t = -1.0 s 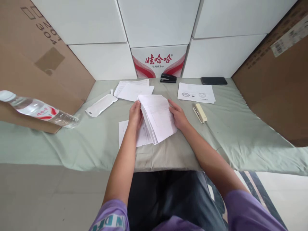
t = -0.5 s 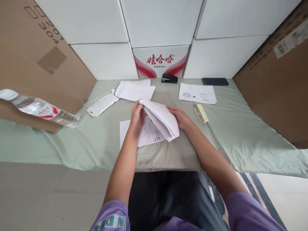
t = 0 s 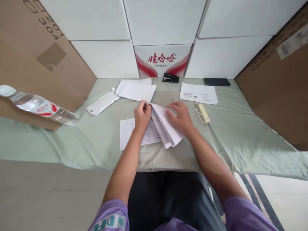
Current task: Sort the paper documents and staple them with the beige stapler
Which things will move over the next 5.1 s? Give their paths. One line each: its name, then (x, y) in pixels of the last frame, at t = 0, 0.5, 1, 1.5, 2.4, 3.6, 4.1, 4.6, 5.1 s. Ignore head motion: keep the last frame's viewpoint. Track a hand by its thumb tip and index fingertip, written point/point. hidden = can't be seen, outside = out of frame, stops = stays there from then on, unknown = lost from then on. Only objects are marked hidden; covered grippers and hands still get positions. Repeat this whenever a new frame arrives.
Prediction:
stack of white paper documents: (166, 127) (166, 130) (170, 132) (172, 131) (179, 122) (183, 117) (178, 134) (174, 137) (175, 134)
white sheet with printed text: hidden hidden hidden hidden (158, 122) (158, 132) (150, 136) stops
left hand: (149, 104)/(150, 108) (155, 106)/(155, 111) (155, 107)/(155, 114) (155, 103)/(154, 113) (144, 106)/(144, 109) (155, 105)/(155, 103) (158, 110)/(160, 112) stops
right hand: (167, 111)/(166, 107) (166, 113)/(161, 109) (161, 111)/(158, 113) (159, 107)/(158, 109) (174, 96)/(170, 102) unknown

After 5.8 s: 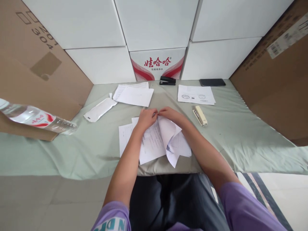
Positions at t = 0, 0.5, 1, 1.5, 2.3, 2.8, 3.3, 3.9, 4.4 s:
stack of white paper documents: (174, 139) (170, 137) (170, 136) (169, 134) (169, 133) (163, 132) (165, 130) (166, 131) (170, 135)
white sheet with handwriting: hidden hidden hidden (158, 148) (158, 147) (157, 148) (155, 142) (159, 137) (159, 137)
left hand: (157, 113)/(158, 115) (156, 113)/(157, 114) (154, 111)/(156, 114) (149, 113)/(151, 114) (146, 112)/(148, 113) (155, 106)/(157, 110) (148, 114)/(151, 108) (154, 110)/(155, 109) (159, 112)/(159, 112)
right hand: (158, 114)/(161, 117) (156, 114)/(161, 117) (158, 113)/(161, 115) (161, 110)/(164, 112) (161, 108)/(164, 111) (160, 106)/(160, 110) (162, 108)/(162, 109) (161, 109)/(159, 109) (160, 110)/(159, 108)

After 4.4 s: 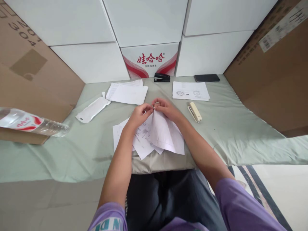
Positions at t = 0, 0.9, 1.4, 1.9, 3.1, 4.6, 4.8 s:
stack of white paper documents: (165, 133) (171, 130) (162, 128) (177, 118) (170, 136) (185, 151) (186, 154)
left hand: (153, 110)/(153, 110) (153, 111)/(153, 112) (151, 108)/(155, 108) (151, 106)/(149, 112) (158, 111)/(159, 110) (158, 124)/(159, 124) (158, 125)/(157, 125)
right hand: (154, 108)/(153, 106) (155, 109)/(155, 106) (157, 105)/(159, 102) unknown

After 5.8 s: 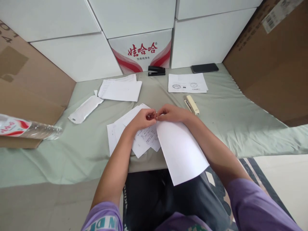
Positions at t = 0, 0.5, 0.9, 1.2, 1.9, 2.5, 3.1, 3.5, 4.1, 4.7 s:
stack of white paper documents: (181, 150) (176, 135) (171, 132) (172, 132) (160, 128) (150, 103) (150, 95) (156, 96) (155, 92) (159, 88)
white sheet with printed text: (140, 142) (140, 142) (140, 142) (140, 142) (140, 142) (140, 142) (140, 142) (140, 142) (140, 142) (125, 129)
white sheet with handwriting: (148, 134) (145, 128) (146, 127) (145, 125) (137, 123) hidden hidden hidden hidden hidden
left hand: (154, 122)/(153, 121) (146, 113)/(140, 108) (145, 119)/(137, 110) (138, 112)/(138, 110) (145, 113)/(144, 105) (133, 103)/(127, 100) (134, 102)/(129, 101) (141, 102)/(133, 95) (141, 107)/(133, 97) (139, 138)/(141, 126)
right hand: (157, 120)/(161, 123) (160, 108)/(162, 112) (154, 106)/(150, 104) (165, 121)/(170, 109) (160, 114)/(163, 114) (170, 92)/(170, 91) (169, 93)/(166, 84) (168, 96)/(170, 86) (168, 95)/(168, 95) (176, 91)/(174, 92)

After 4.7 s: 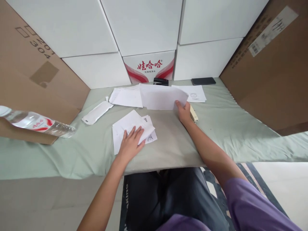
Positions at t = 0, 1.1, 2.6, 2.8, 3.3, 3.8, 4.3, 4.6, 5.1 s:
stack of white paper documents: (163, 97) (165, 96) (166, 97) (163, 100) (155, 105) (156, 107) stops
white sheet with printed text: (134, 128) (137, 135) (125, 96) stops
white printed form sheet: (146, 133) (137, 139) (125, 98) (126, 100) hidden hidden hidden hidden hidden
left hand: (143, 140)/(145, 129) (140, 133)/(139, 121) (113, 95)/(108, 93) (129, 99)/(124, 94) (143, 108)/(141, 106) (138, 104)/(140, 106) (133, 102)/(133, 105) (133, 103)/(134, 108) (133, 103)/(134, 108)
right hand: (177, 100)/(175, 101) (177, 99)/(175, 100) (177, 99)/(176, 100) (174, 101)/(173, 101) (170, 106)/(169, 106) (172, 108)/(171, 109) (169, 110)/(168, 109) (171, 105)/(169, 101) (171, 105)/(169, 101)

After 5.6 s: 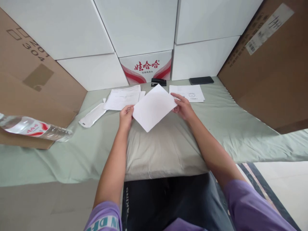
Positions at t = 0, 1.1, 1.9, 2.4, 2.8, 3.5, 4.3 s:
stack of white paper documents: (154, 107) (153, 124) (156, 121) (156, 121) (157, 122) (157, 128) (155, 127)
beige stapler: (192, 113) (192, 113) (184, 112) (182, 112) stops
left hand: (135, 107)/(135, 107) (144, 117)/(144, 115) (150, 119)/(147, 117) (150, 120)/(147, 118) (150, 120)/(149, 119) (170, 110)/(170, 109) (177, 112)/(176, 113)
right hand: (173, 100)/(170, 95) (176, 103)/(174, 93) (182, 113)/(179, 113) (180, 114)/(176, 112) (184, 102)/(181, 101) (176, 109)/(175, 105) (178, 109)/(176, 106)

